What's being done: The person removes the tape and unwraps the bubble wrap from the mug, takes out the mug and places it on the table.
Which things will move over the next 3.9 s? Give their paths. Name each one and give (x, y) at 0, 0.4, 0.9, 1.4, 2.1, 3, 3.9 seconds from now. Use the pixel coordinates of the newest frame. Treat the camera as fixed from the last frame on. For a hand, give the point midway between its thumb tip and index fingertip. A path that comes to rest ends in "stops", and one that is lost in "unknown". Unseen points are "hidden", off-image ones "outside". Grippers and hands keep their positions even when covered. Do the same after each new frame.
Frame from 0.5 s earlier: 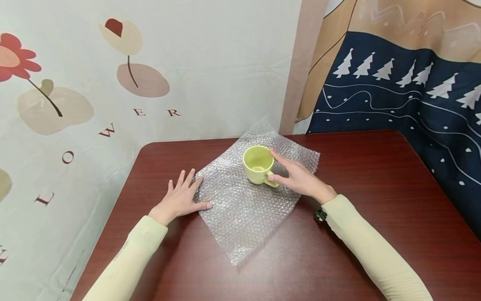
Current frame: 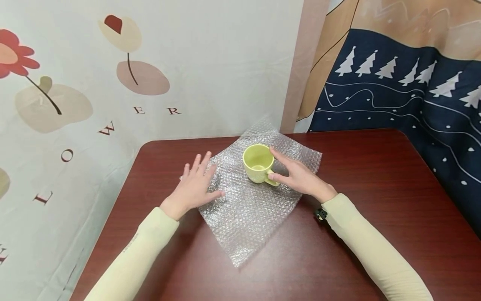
yellow-green ceramic mug: (259, 163) (259, 163) (259, 163) (258, 163) (259, 162) (281, 158) (316, 165)
left hand: (213, 179) (240, 184) (242, 189) stops
right hand: (263, 162) (263, 162) (260, 159) (253, 159) (254, 158) (277, 156) (313, 161)

